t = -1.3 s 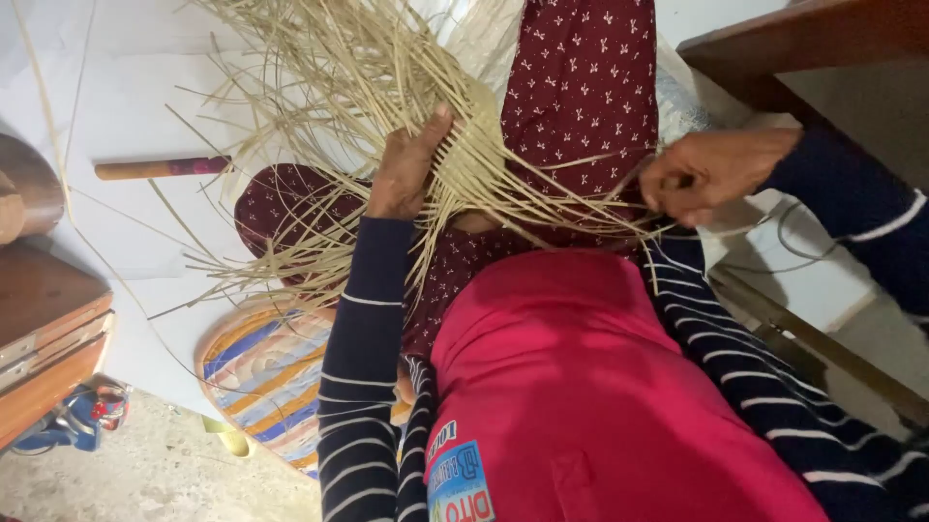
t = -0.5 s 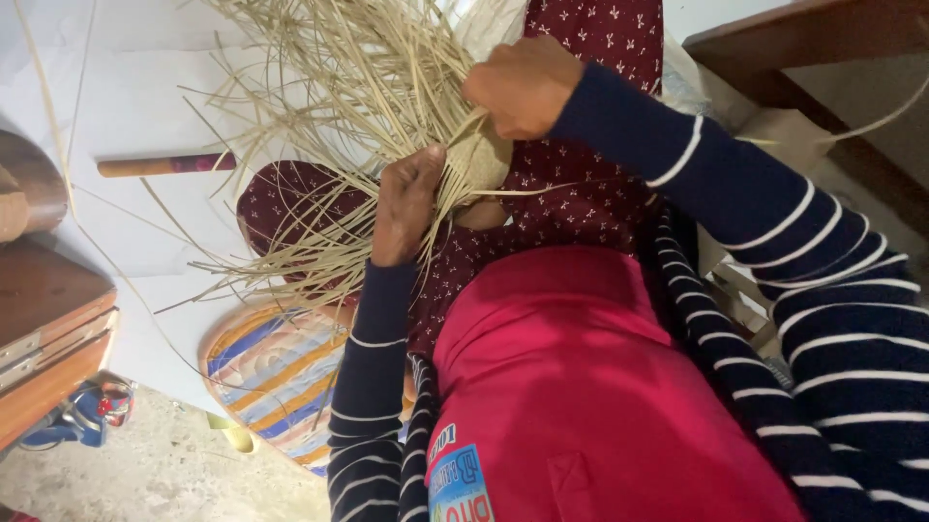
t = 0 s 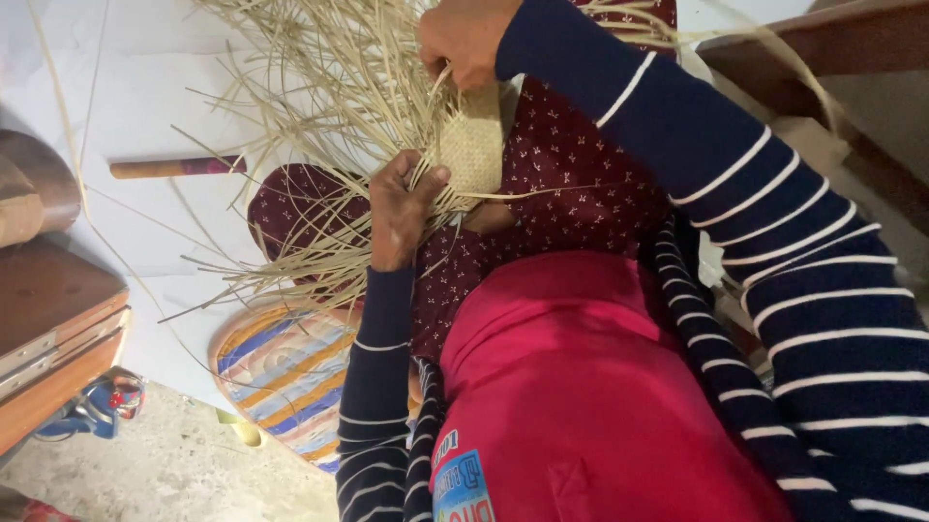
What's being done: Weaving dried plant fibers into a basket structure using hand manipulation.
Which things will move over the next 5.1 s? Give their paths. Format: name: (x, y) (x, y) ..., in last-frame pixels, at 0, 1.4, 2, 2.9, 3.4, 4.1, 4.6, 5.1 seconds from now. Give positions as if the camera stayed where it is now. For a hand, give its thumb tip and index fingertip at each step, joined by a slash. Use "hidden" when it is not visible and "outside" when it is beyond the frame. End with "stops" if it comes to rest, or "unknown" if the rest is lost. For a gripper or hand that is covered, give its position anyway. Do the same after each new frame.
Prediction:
partly woven straw basket: (450, 139) (419, 129) (421, 139) (438, 133) (446, 145) (466, 150) (475, 137) (463, 137)
left hand: (449, 173)/(439, 163) (419, 160)/(416, 151) (421, 177)/(414, 163) (385, 133)/(403, 177) (389, 130)/(439, 156) (483, 144)/(470, 184) (495, 141)/(499, 160) (491, 146)/(493, 164)
right hand: (478, 82)/(456, 85) (414, 82)/(411, 64) (443, 69)/(413, 71) (456, 80)/(430, 69) (469, 96)/(450, 94) (544, 211)/(516, 180) (565, 213)/(548, 174) (520, 153)/(504, 125)

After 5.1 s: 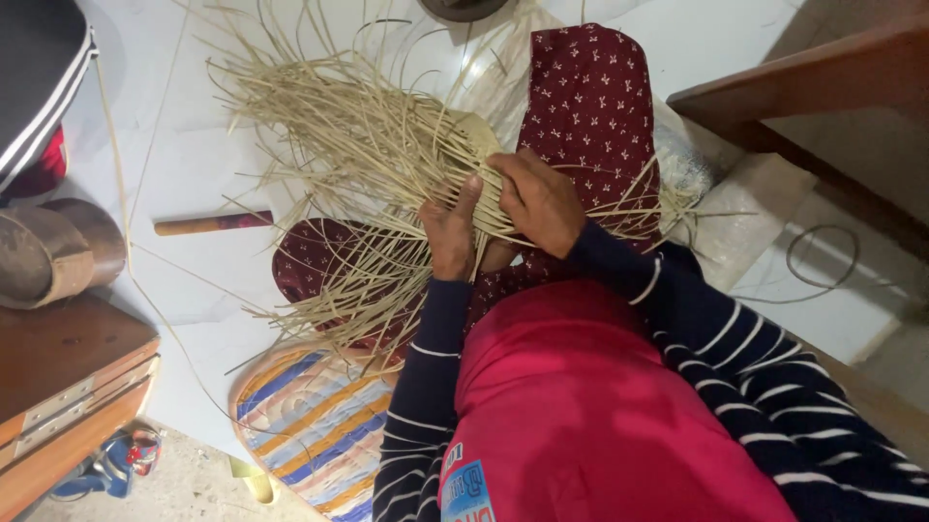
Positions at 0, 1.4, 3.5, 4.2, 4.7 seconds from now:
left hand: (479, 173)/(482, 189) (487, 147)/(478, 147) (463, 185)/(463, 160) (489, 168)/(479, 165) (450, 213)/(441, 215)
right hand: (506, 181)/(491, 158) (496, 145)/(484, 139) (443, 187)/(447, 170) (497, 203)/(500, 174) (479, 210)/(501, 177)

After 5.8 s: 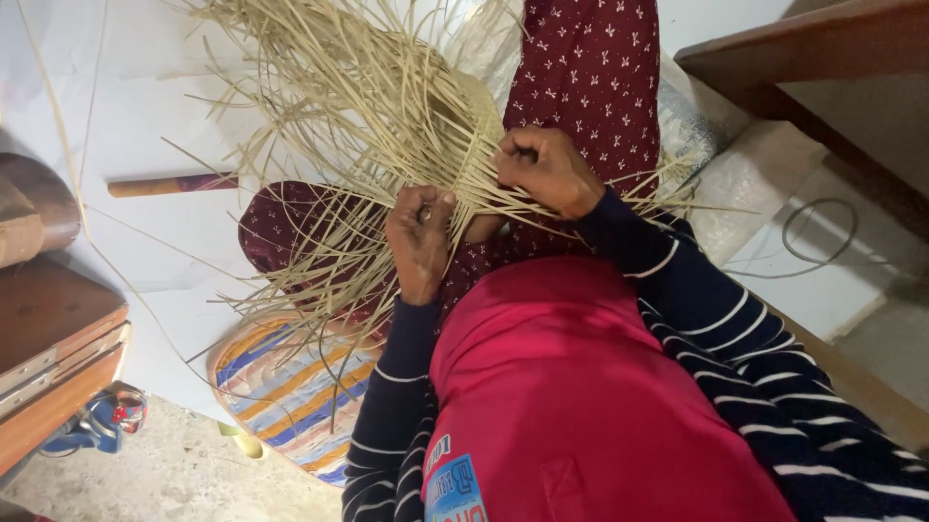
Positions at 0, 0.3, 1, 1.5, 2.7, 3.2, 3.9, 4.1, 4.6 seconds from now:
right hand: (493, 168)/(498, 169) (495, 181)/(503, 178) (481, 197)/(503, 197) (536, 183)/(555, 210) (448, 178)/(453, 174) (466, 199)/(469, 191) (463, 191)/(455, 189) (458, 192)/(455, 190) (460, 168)/(461, 175)

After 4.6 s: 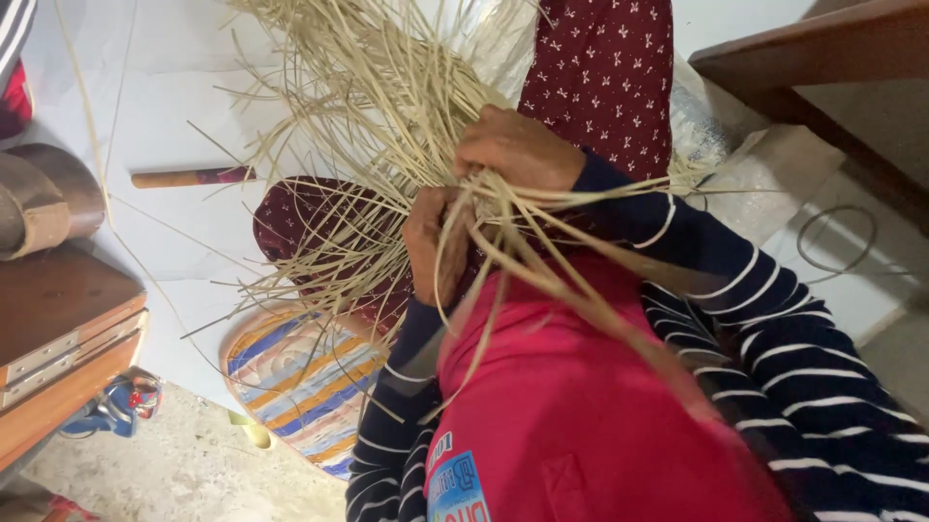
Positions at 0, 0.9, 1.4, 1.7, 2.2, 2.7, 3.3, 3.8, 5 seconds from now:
right hand: (469, 167)/(470, 174) (465, 179)/(470, 177) (476, 197)/(472, 193) (468, 195)/(471, 189) (475, 202)/(472, 201) (474, 194)/(474, 193) (480, 204)/(476, 203) (473, 198)/(471, 198) (473, 199)/(483, 187)

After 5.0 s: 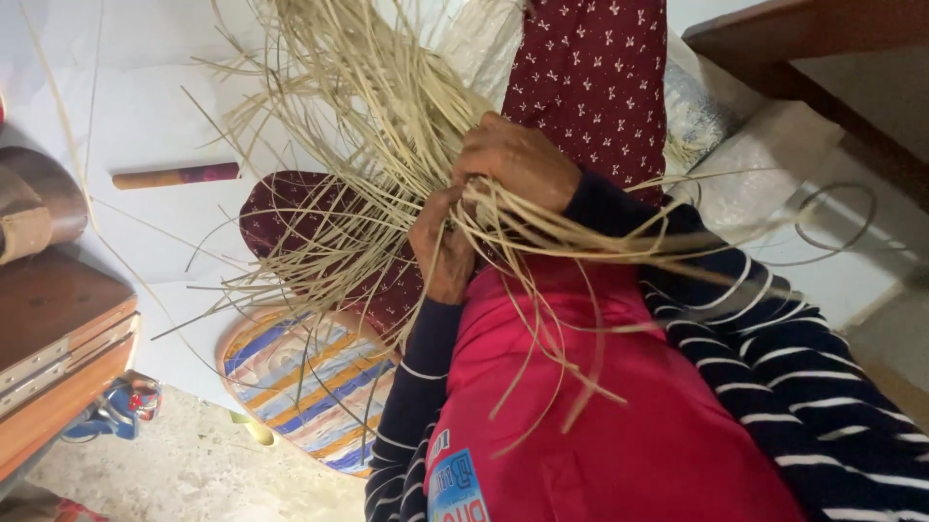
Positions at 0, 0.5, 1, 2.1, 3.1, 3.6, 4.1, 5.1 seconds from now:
left hand: (462, 195)/(474, 193) (468, 189)/(468, 193) (463, 187)/(467, 198) (456, 178)/(458, 193) (462, 176)/(456, 194) (469, 178)/(464, 170) (462, 157)/(459, 185) (441, 174)/(445, 180)
right hand: (467, 192)/(477, 179) (476, 197)/(474, 193) (471, 177)/(468, 175) (479, 197)/(467, 183) (483, 185)/(482, 186) (502, 136)/(468, 133) (513, 162)/(486, 159) (491, 255)/(498, 256)

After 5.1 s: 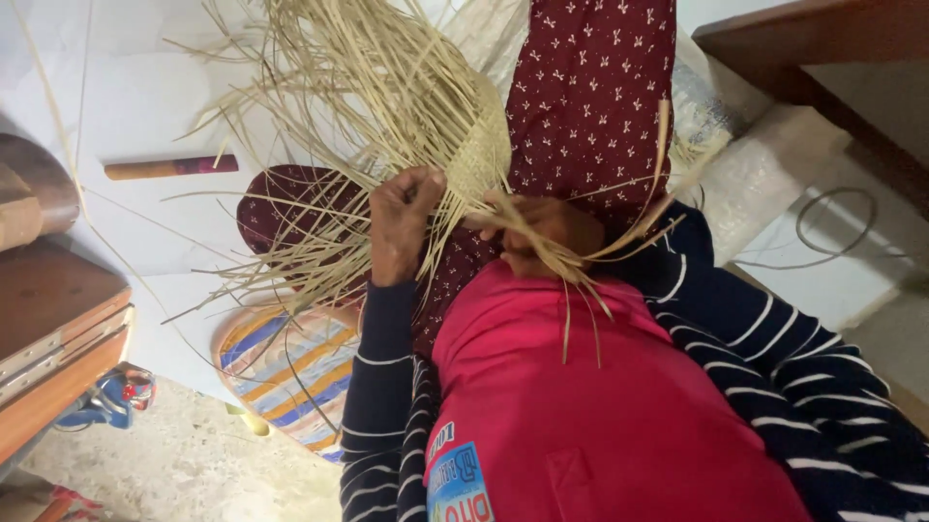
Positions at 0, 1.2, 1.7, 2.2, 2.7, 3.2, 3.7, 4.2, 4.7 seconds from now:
partly woven straw basket: (456, 142) (459, 139) (448, 118) (460, 112) (453, 109) (458, 107) (455, 108) (466, 114) (468, 121)
left hand: (442, 171)/(446, 177) (457, 149)/(454, 174) (457, 125)/(456, 130) (473, 120)/(464, 95) (484, 106)/(457, 101) (495, 117)/(482, 101) (486, 120)/(459, 123) (486, 106)/(446, 120) (488, 127)/(458, 150)
right hand: (492, 253)/(500, 255) (501, 262)/(523, 261) (582, 233)/(577, 233) (561, 112)/(552, 88) (501, 90)/(469, 72) (518, 111)/(520, 96) (497, 93)/(470, 81) (442, 234)/(451, 237) (459, 216)/(482, 222)

